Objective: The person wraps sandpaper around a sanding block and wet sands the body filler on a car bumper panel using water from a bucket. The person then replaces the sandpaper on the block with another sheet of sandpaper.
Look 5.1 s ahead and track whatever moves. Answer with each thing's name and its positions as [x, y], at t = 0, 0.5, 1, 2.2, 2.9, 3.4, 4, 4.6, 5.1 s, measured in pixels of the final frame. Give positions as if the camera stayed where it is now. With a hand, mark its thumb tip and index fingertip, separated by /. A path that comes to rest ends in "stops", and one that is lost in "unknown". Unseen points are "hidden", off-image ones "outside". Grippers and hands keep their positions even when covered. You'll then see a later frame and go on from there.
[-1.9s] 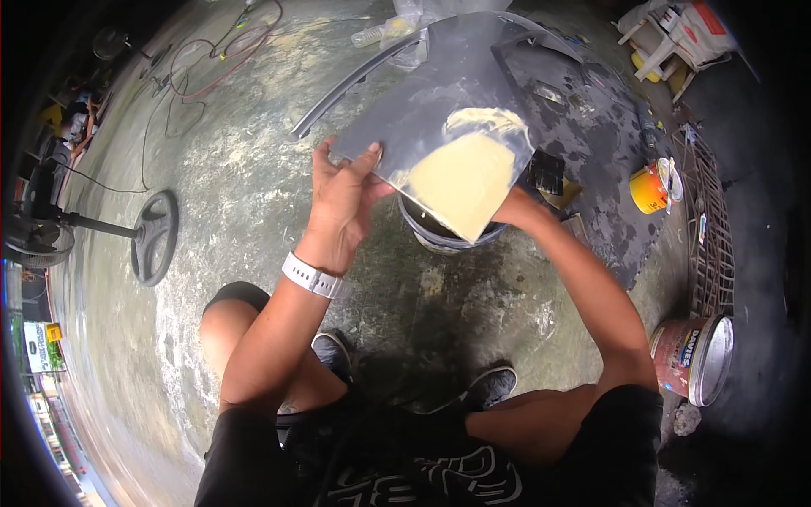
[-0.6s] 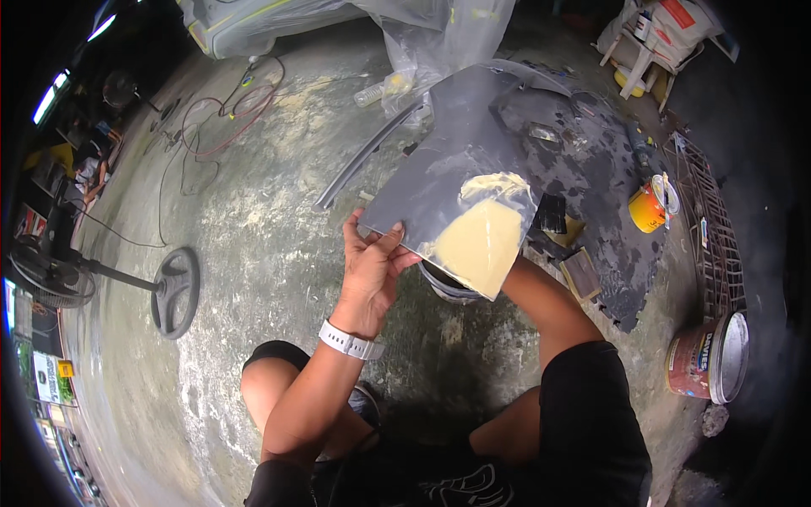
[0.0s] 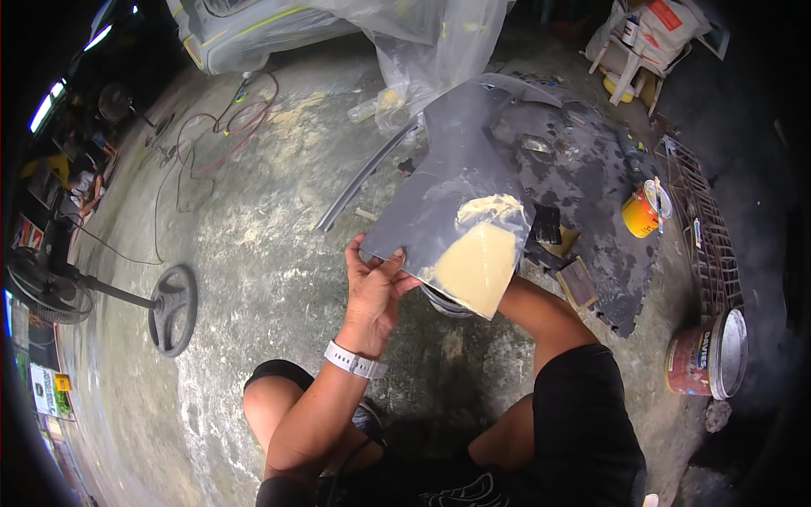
gray car bumper panel with filler patch: [461, 177] [445, 170] [449, 172] [466, 212] [463, 213] [461, 214] [463, 198] stops
sandpaper sheet with tan backing: hidden [492, 259] [495, 249] [545, 214] [526, 207] [519, 212] [450, 270] [408, 298] [420, 291]
dark sanding block: [577, 283] [577, 283] [577, 283] [577, 283] [577, 283] [577, 283] [577, 283] [563, 272] [575, 294]
left hand: [402, 247]/[369, 231] [373, 226]/[345, 212] [372, 232]/[346, 218] [422, 291]/[386, 278] [417, 292]/[366, 272] [432, 299]/[378, 288] [442, 281]/[427, 260] [405, 289]/[399, 272] [417, 281]/[420, 270]

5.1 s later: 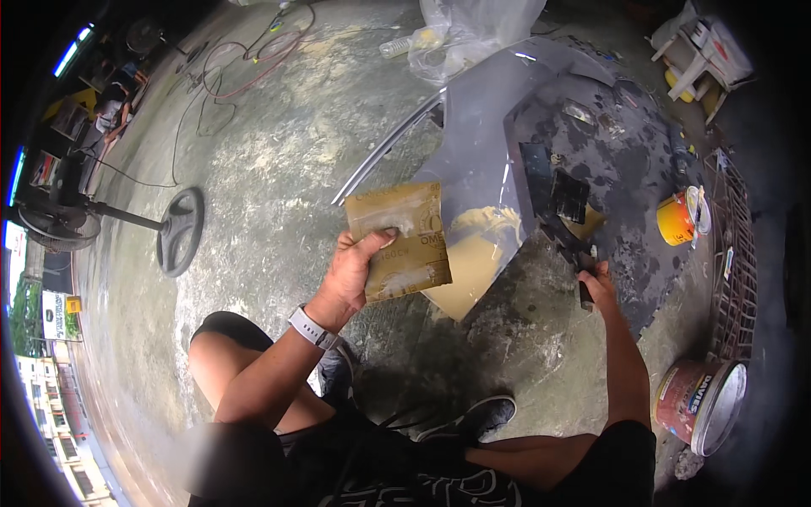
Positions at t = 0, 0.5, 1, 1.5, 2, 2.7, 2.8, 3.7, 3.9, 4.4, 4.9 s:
gray car bumper panel with filler patch: [475, 165] [475, 165] [475, 165] [475, 165] [475, 165] [471, 140] [470, 119] [448, 112] [442, 110] [472, 145] [471, 159]
sandpaper sheet with tan backing: [398, 241] [412, 237] [392, 244] [380, 229] [392, 253] [528, 230] [568, 264] [508, 230] [496, 224] [470, 224] [485, 229]
dark sanding block: [587, 285] [431, 240] [376, 227] [346, 220] [369, 253] [525, 232] [568, 265] [508, 230] [496, 224] [475, 222] [485, 229]
left hand: [395, 230]/[404, 218] [409, 230]/[425, 228] [360, 209]/[385, 227] [349, 199]/[361, 212] [363, 213]/[359, 215] [391, 211]/[387, 211] [375, 183]/[369, 188] [342, 159]/[340, 163] [341, 161]/[338, 166] [397, 219]/[390, 222] [404, 239]/[401, 233]
right hand: [581, 271]/[596, 263] [432, 239]/[454, 209] [390, 224]/[403, 201] [371, 202]/[379, 194] [374, 218]/[380, 201] [519, 220]/[505, 187] [538, 255]/[518, 227] [455, 230]/[453, 195] [501, 244]/[495, 202] [497, 253]/[468, 212] [485, 249]/[484, 200]

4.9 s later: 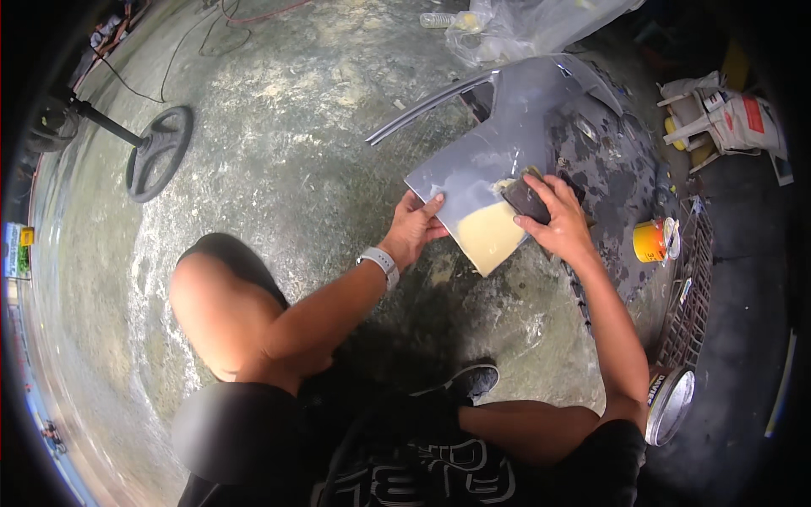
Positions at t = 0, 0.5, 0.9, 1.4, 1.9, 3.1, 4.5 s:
gray car bumper panel with filler patch: [509, 137] [543, 158] [557, 142] [554, 139] [554, 142] stops
sandpaper sheet with tan backing: [526, 199] [579, 214] [547, 231] [548, 237] [544, 242] [522, 257] [539, 252]
dark sanding block: [526, 199] [579, 214] [547, 231] [548, 237] [544, 242] [522, 257] [539, 252]
left hand: [443, 191]/[434, 187] [488, 235]/[480, 226] [504, 203]/[489, 160] [514, 219]/[493, 177] [515, 218]/[491, 182] stops
right hand: [522, 216]/[530, 174] [564, 221]/[584, 195] [532, 242]/[557, 222] [530, 242]/[557, 234] [529, 248]/[555, 243] [506, 258]/[536, 250] [522, 256]/[550, 251]

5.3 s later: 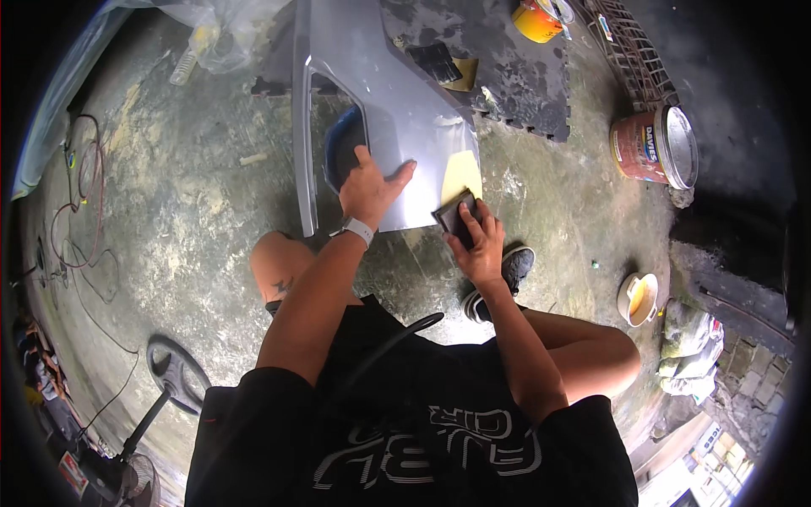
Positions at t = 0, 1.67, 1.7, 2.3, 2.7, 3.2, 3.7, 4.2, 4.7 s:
gray car bumper panel with filler patch: [387, 86] [387, 86] [386, 87] [368, 73] [370, 78] stops
sandpaper sheet with tan backing: [456, 218] [468, 166] [465, 155] [455, 197] [453, 156] [455, 148] [457, 152] stops
dark sanding block: [456, 218] [468, 166] [465, 155] [455, 197] [453, 156] [455, 148] [457, 152] stops
left hand: [413, 163]/[367, 158] [413, 163]/[369, 156] [413, 163]/[369, 156] [394, 160]/[350, 153] [404, 162]/[358, 156] stops
right hand: [447, 229]/[463, 198] [458, 177]/[475, 152] [456, 168]/[474, 144] [447, 214]/[465, 183] [445, 175]/[460, 145] [447, 167]/[463, 137] [447, 170]/[464, 142] [447, 174]/[464, 145] [447, 177]/[464, 149]

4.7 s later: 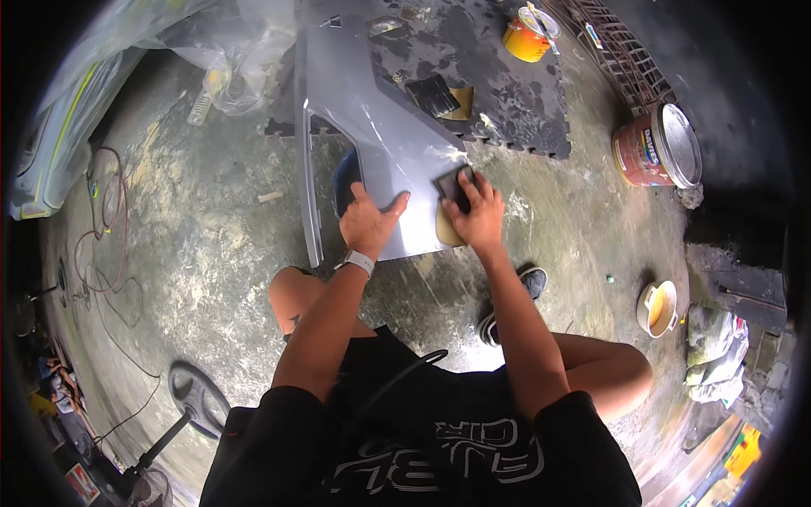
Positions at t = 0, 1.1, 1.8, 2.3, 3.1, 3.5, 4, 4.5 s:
sandpaper sheet with tan backing: [455, 188] [446, 180] [445, 246] [443, 247] [453, 173] [459, 187] stops
dark sanding block: [455, 188] [446, 180] [445, 246] [443, 247] [453, 173] [459, 187] stops
right hand: [448, 206]/[462, 178] [440, 200]/[452, 169] [441, 259]/[449, 226] [440, 260]/[447, 227] [443, 194]/[457, 164] [448, 199]/[464, 173] stops

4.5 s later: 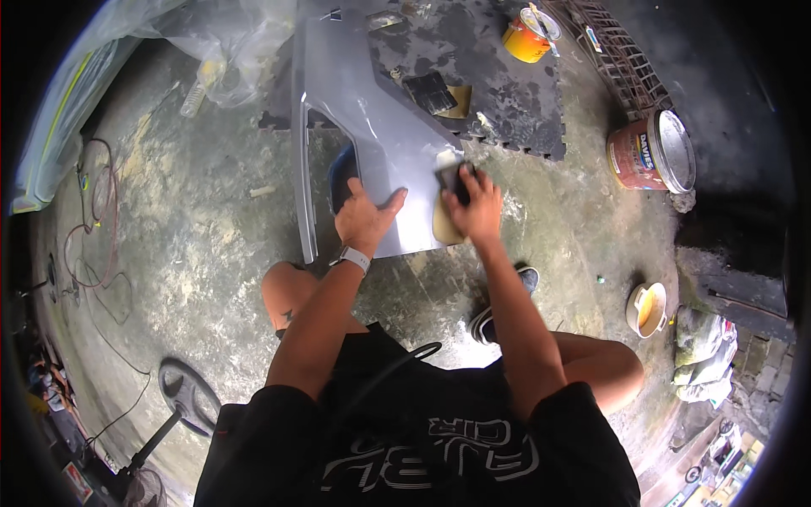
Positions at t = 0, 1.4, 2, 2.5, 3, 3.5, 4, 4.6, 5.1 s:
sandpaper sheet with tan backing: [455, 183] [455, 231] [458, 237] [454, 222] [455, 220] [455, 211] [456, 211] [442, 241] [441, 243]
dark sanding block: [455, 183] [455, 231] [458, 237] [454, 222] [455, 220] [455, 211] [456, 211] [442, 241] [441, 243]
right hand: [446, 194]/[462, 168] [450, 243]/[460, 210] [452, 251]/[461, 219] [448, 233]/[456, 201] [450, 232]/[459, 199] [450, 224]/[460, 193] [449, 225]/[460, 193] [441, 252]/[445, 218] [440, 260]/[443, 226]

